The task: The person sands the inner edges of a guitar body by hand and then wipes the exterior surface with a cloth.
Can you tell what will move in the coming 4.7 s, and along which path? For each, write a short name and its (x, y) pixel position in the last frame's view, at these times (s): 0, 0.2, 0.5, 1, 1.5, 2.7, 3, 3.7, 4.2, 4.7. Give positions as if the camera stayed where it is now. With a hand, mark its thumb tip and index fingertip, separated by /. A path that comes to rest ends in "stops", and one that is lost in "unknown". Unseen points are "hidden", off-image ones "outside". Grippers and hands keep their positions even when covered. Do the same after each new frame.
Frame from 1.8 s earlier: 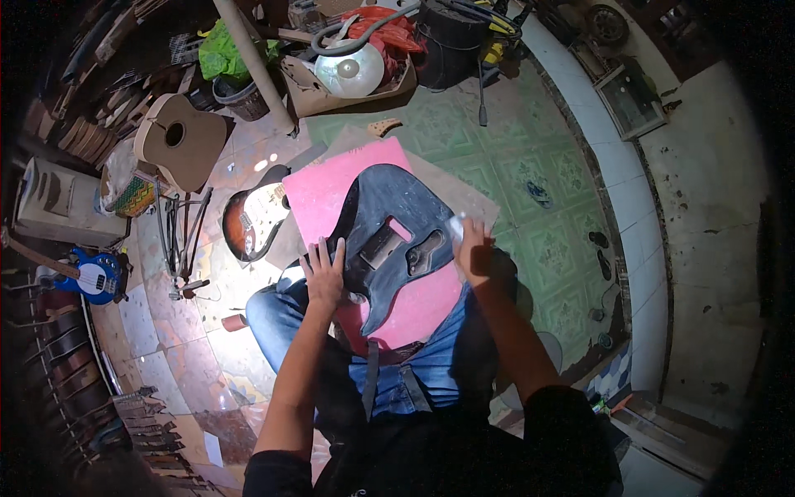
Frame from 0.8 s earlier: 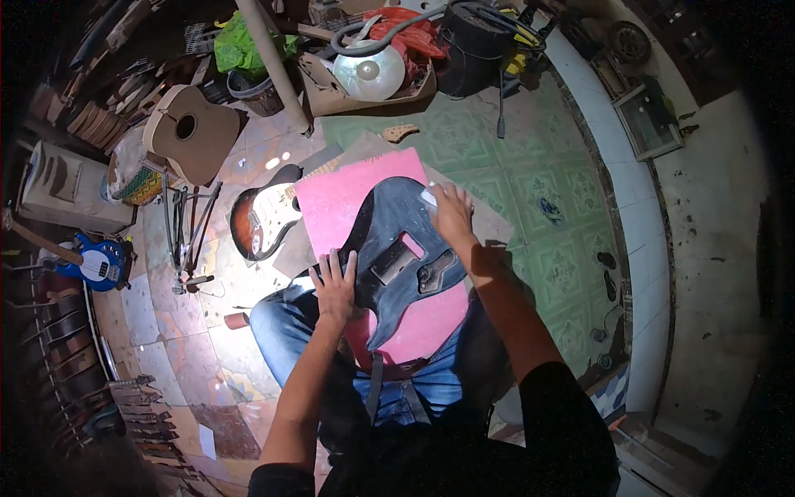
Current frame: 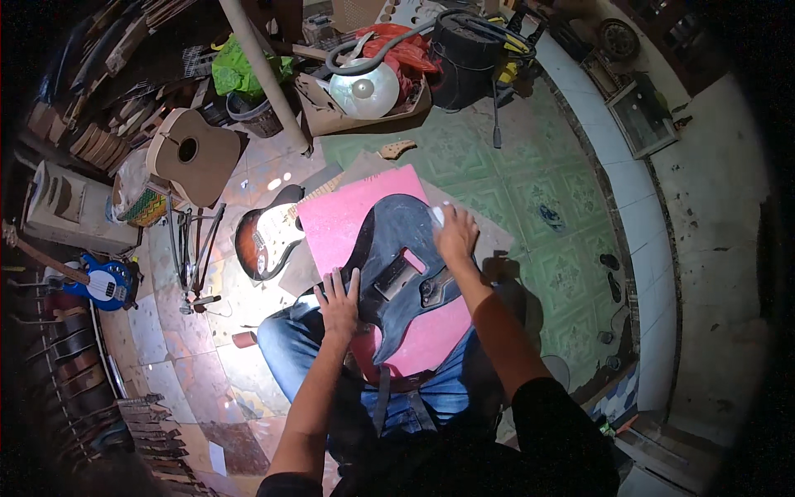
dark electric guitar body: (401, 270) (399, 267) (396, 267) (398, 255) stops
white sandpaper sheet: (439, 216) (460, 251) (475, 277) (402, 285) (407, 295) (437, 272) (439, 270) (425, 276) (426, 281) (406, 342)
left hand: (349, 298)/(355, 269) (357, 305)/(351, 266) (342, 316)/(319, 275) (386, 338)/(361, 309) (374, 322)/(374, 311) (406, 357)/(388, 304) (406, 356)/(390, 305) (406, 356)/(387, 305) (409, 355)/(380, 305) (387, 345)/(372, 306)
right hand: (438, 227)/(445, 207) (459, 262)/(471, 243) (466, 285)/(478, 268) (403, 295)/(405, 275) (412, 310)/(410, 291) (430, 287)/(441, 269) (436, 283)/(446, 264) (426, 291)/(431, 271) (428, 298)/(431, 277) (416, 359)/(404, 345)

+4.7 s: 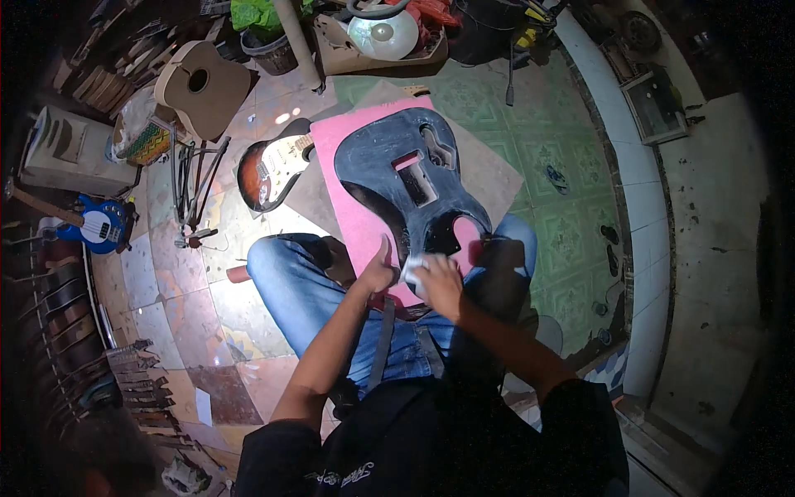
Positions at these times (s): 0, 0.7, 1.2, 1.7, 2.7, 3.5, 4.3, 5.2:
dark electric guitar body: (411, 185) (413, 184) (414, 184) (416, 181) (412, 181) (377, 210) (383, 218) (381, 225)
white sandpaper sheet: (414, 268) (419, 278) (423, 281) (415, 268) (478, 255) (498, 207) (460, 195) (403, 196)
left hand: (392, 275)/(379, 234) (403, 253)/(386, 229) (402, 252)/(389, 231) (401, 250)/(390, 227) (401, 203)/(410, 195) (413, 234)/(386, 222) (380, 236)/(339, 182) (362, 225)/(344, 187)
right hand: (422, 289)/(412, 271) (427, 294)/(415, 282) (430, 295)/(420, 286) (423, 285)/(413, 270) (476, 251)/(488, 243) (488, 210)/(501, 197) (455, 209)/(462, 187) (406, 210)/(406, 185)

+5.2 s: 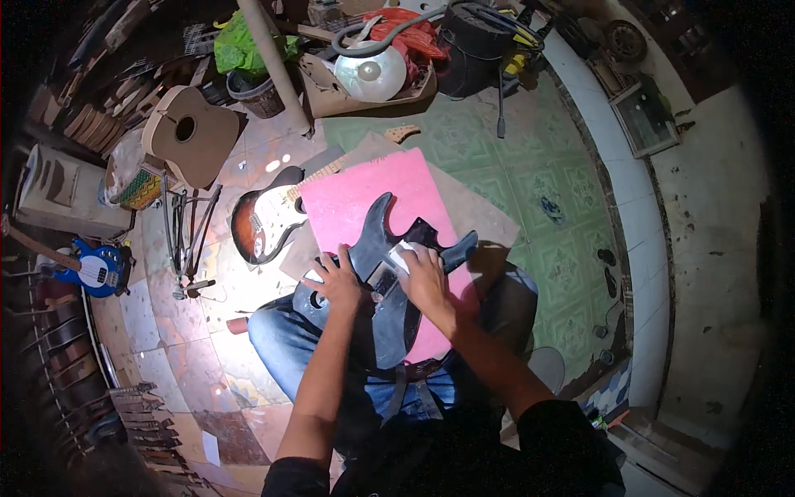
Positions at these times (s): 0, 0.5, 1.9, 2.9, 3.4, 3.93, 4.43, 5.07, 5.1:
white sandpaper sheet: (400, 255) (424, 229) (401, 226) (404, 259) (427, 222) (416, 241) (427, 251) stops
left hand: (360, 283)/(340, 245) (365, 282)/(343, 242) (364, 283)/(344, 244) (366, 287)/(343, 245) (376, 292)/(346, 244) (376, 294)/(343, 245) (372, 290)/(343, 244) stops
right hand: (404, 269)/(402, 244) (422, 239)/(429, 218) (404, 243)/(400, 222) (411, 274)/(403, 254) (431, 233)/(430, 211) (421, 253)/(420, 229) (430, 269)/(426, 246) stops

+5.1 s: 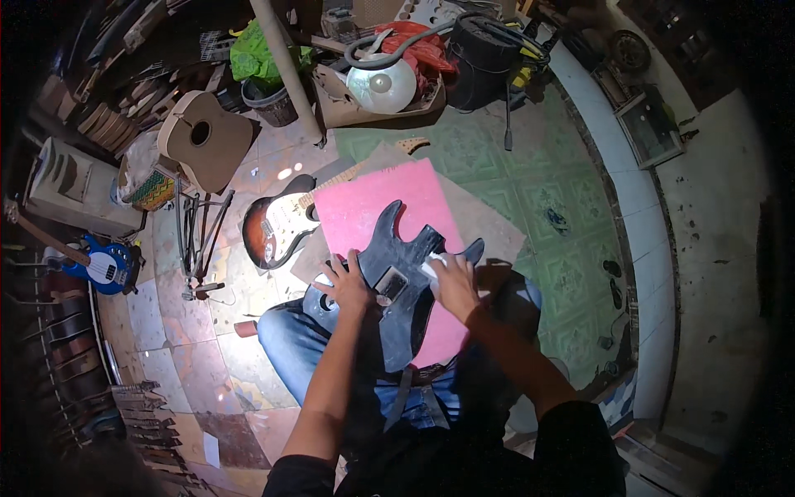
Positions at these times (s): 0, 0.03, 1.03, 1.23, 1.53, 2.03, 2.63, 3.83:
dark electric guitar body: (388, 286) (385, 287) (373, 291) (375, 291) (369, 270) (375, 267) stops
white sandpaper sheet: (432, 265) (433, 263) (474, 278) (478, 279) (490, 281) (495, 271) (489, 279) (489, 279)
small gray sandpaper piece: hidden hidden hidden hidden hidden (455, 266) (438, 263) (444, 263)
left hand: (374, 297)/(348, 253) (374, 297)/(348, 253) (366, 229)/(350, 231) (369, 222)/(352, 222) (387, 203)/(371, 196) (410, 216)/(391, 205) (382, 276)/(363, 242) (404, 282)/(355, 236)
right hand: (435, 273)/(433, 254) (436, 273)/(434, 255) (479, 265)/(484, 271) (479, 266)/(488, 268) (485, 271)/(494, 269) (453, 277)/(461, 261) (443, 279)/(434, 263) (449, 278)/(443, 263)

